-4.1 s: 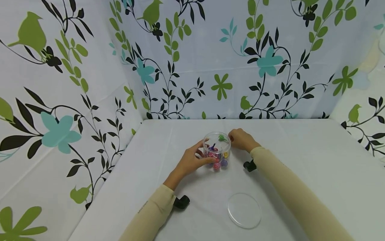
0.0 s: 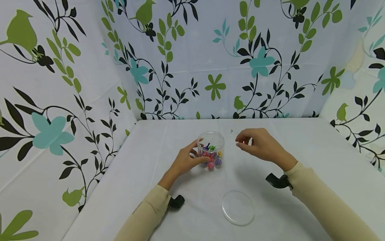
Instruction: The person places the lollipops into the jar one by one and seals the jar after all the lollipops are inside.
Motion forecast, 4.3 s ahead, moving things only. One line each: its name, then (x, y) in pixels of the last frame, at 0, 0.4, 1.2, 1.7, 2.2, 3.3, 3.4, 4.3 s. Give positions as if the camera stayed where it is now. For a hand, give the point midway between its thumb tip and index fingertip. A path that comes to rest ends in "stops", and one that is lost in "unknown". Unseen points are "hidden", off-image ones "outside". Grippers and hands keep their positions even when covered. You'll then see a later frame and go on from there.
clear round jar lid: (238, 208) (238, 208) (238, 208) (239, 207) (238, 208) (226, 149) (223, 147) (219, 146)
clear plastic jar: (211, 151) (211, 151) (211, 151) (211, 151) (211, 151) (213, 152) (213, 153) (218, 158)
left hand: (203, 148) (204, 149) (204, 149) (204, 149) (204, 149) (205, 150) (206, 150) (210, 154)
right hand: (233, 144) (233, 160) (237, 208) (236, 208) (236, 207) (224, 151) (222, 149) (216, 150)

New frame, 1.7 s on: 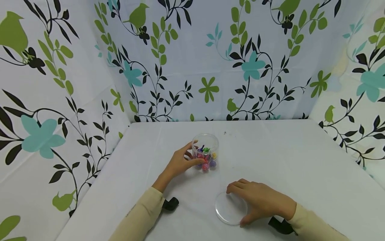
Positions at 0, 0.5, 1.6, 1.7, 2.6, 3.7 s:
clear round jar lid: (232, 208) (231, 208) (219, 150) (216, 148) (212, 147) (212, 148)
clear plastic jar: (206, 152) (206, 152) (207, 154) (207, 154) (211, 159) (211, 159)
right hand: (229, 209) (229, 208) (216, 152) (215, 150) (209, 151) (209, 150)

